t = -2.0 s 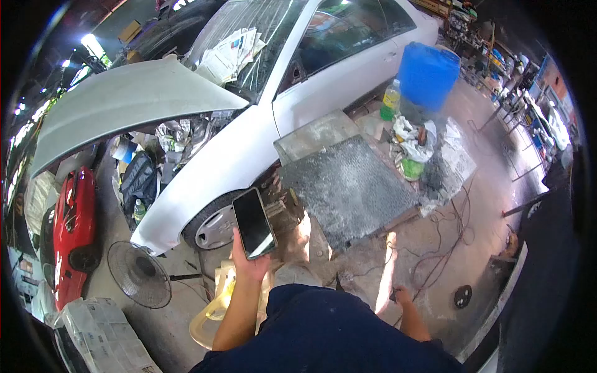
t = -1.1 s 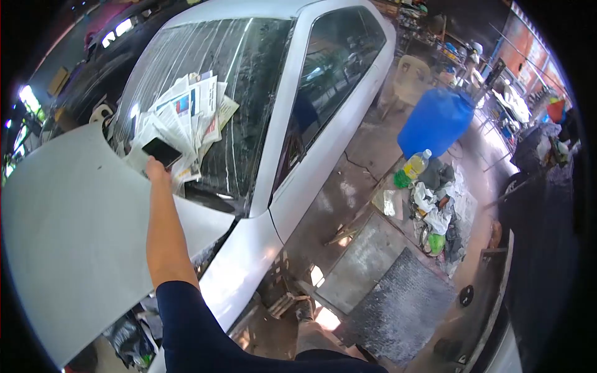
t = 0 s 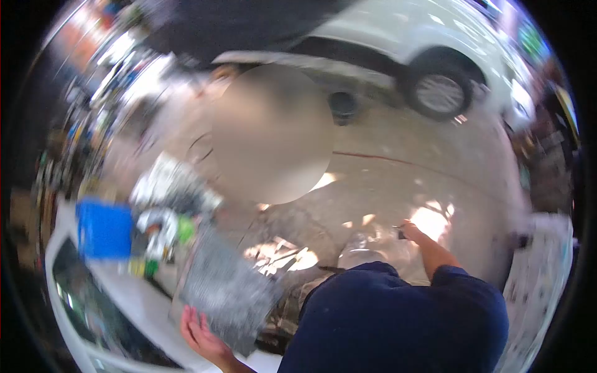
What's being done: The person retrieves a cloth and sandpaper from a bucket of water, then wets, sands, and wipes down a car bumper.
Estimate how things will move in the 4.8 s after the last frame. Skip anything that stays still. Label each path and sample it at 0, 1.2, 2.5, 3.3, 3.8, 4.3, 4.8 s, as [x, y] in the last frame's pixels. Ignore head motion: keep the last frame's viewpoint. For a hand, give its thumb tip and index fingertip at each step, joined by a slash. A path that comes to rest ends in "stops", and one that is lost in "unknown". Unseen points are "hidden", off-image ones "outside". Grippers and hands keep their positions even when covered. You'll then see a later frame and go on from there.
dark sandpaper pad: [402, 233] [496, 210] [529, 176] [536, 115] [517, 101] [509, 103] [508, 103]
left hand: [189, 324]/[184, 311] [509, 145]/[506, 147] [547, 125]/[546, 126] [530, 100]/[530, 102] [505, 96]/[504, 97] [488, 105]/[485, 103] [493, 97]/[490, 97]
right hand: [400, 237]/[399, 232] [502, 211]/[497, 210] [530, 177]/[529, 175] [537, 114]/[535, 114] [517, 101]/[516, 100] [509, 104]/[508, 103] [508, 103]/[506, 103]

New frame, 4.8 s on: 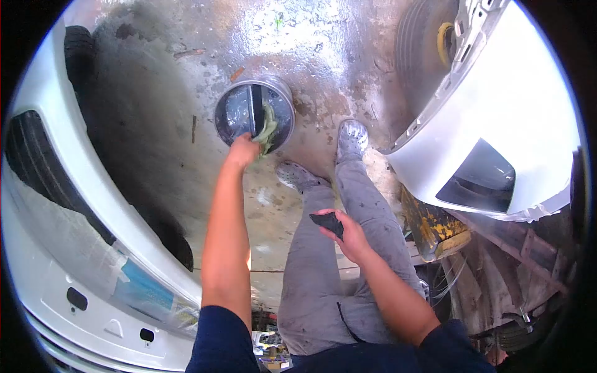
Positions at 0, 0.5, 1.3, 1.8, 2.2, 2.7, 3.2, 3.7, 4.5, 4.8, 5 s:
dark sandpaper pad: [328, 223] [327, 221] [301, 129] [321, 81] hidden hidden hidden hidden hidden hidden hidden
green cloth: [266, 129] [260, 141] [262, 162] [314, 299] hidden hidden hidden hidden hidden hidden hidden
left hand: [260, 146]/[251, 134] [251, 149]/[248, 155] [258, 184]/[263, 161] [303, 276]/[301, 225] unknown
right hand: [339, 211]/[322, 214] [336, 204]/[320, 208] [287, 112]/[293, 117] [348, 60]/[323, 57] unknown

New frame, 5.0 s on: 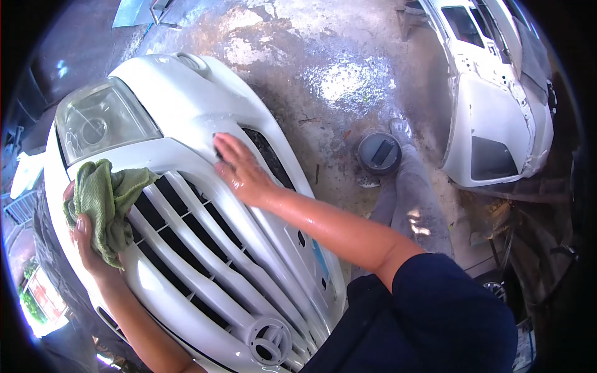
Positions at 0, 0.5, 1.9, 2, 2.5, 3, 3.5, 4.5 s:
dark sandpaper pad: [220, 151] [211, 126] [220, 121] [232, 120] [207, 125] [182, 129] [281, 122] [210, 119]
green cloth: [104, 205] [104, 207] [105, 206] [106, 206] [108, 203] [110, 202] [114, 217] [132, 152]
left hand: [76, 220]/[80, 189] [76, 222]/[81, 198] [82, 223]/[80, 197] [78, 221]/[81, 194] [82, 220]/[84, 188] [88, 218]/[84, 186] [85, 234]/[86, 208] [116, 154]/[109, 144]
right hand: [215, 166]/[219, 140] [215, 139]/[210, 129] [221, 131]/[218, 122] [228, 128]/[227, 122] [213, 139]/[209, 125] [185, 148]/[177, 129] [285, 116]/[276, 109] [219, 144]/[207, 119]

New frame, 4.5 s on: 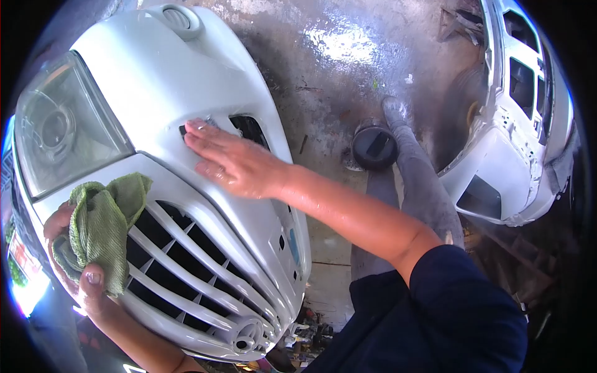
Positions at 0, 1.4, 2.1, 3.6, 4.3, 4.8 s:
dark sandpaper pad: [194, 131] [226, 135] [216, 123] [176, 148] [136, 137] [224, 183]
green cloth: [101, 228] [107, 235] [108, 233] [66, 228] [56, 230] [71, 240]
left hand: [91, 271]/[69, 205] [98, 275]/[78, 207] [96, 272]/[78, 205] [67, 248]/[45, 194] [48, 242]/[34, 202] [48, 247]/[34, 205]
right hand: [205, 166]/[190, 131] [222, 172]/[231, 137] [214, 166]/[220, 126] [195, 195]/[166, 173] [153, 172]/[130, 155] [236, 223]/[214, 207]

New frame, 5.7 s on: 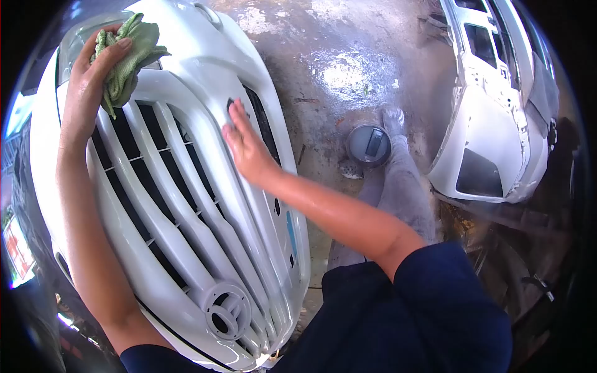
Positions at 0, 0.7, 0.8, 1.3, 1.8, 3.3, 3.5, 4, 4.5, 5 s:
dark sandpaper pad: [232, 109] [279, 183] [261, 191] [266, 234] [263, 227] [262, 172] [261, 169] [263, 130] [241, 95] [233, 82]
green cloth: [128, 58] [168, 135] [204, 208] [228, 238] [212, 231] [220, 227] [221, 228] [215, 227] [182, 166] [178, 157]
left hand: [120, 45]/[117, 32] [179, 136]/[160, 99] [213, 220]/[188, 174] [231, 250]/[207, 214] [218, 238]/[188, 203] [223, 236]/[197, 202] [224, 240]/[198, 204] [219, 237]/[196, 204] [182, 174]/[171, 140] [181, 162]/[165, 131]
right hand: [224, 143]/[233, 110] [279, 201]/[274, 169] [266, 223]/[262, 188] [268, 260]/[269, 227] [267, 256]/[267, 223] [250, 183]/[263, 168] [255, 173]/[263, 170] [258, 138]/[261, 125] [229, 108]/[243, 90] [225, 93]/[238, 80]

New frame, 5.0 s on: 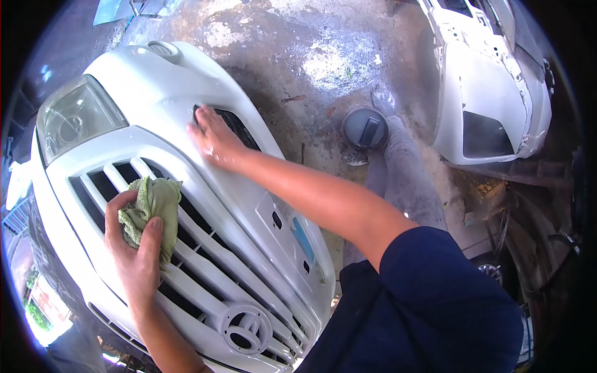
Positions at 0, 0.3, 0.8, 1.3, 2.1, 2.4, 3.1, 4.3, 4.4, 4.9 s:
dark sandpaper pad: [198, 115] [182, 103] hidden hidden hidden hidden [111, 79] [127, 102] [112, 98] hidden
green cloth: [152, 216] [152, 213] [150, 208] [154, 206] [153, 204] [150, 201] [149, 203] stops
left hand: [154, 222]/[136, 195] [154, 221]/[136, 194] [154, 223]/[135, 195] [159, 229]/[138, 199] [159, 234]/[140, 199] [157, 230]/[138, 196] [158, 231]/[137, 195] [154, 226]/[131, 192] stops
right hand: [191, 129]/[204, 109] [173, 127]/[183, 104] [189, 121]/[185, 106] [158, 88]/[165, 73] [127, 75]/[134, 56] [128, 73]/[137, 55] [108, 94]/[107, 72] [135, 130]/[119, 113] [114, 112]/[105, 93] [106, 106]/[108, 78]

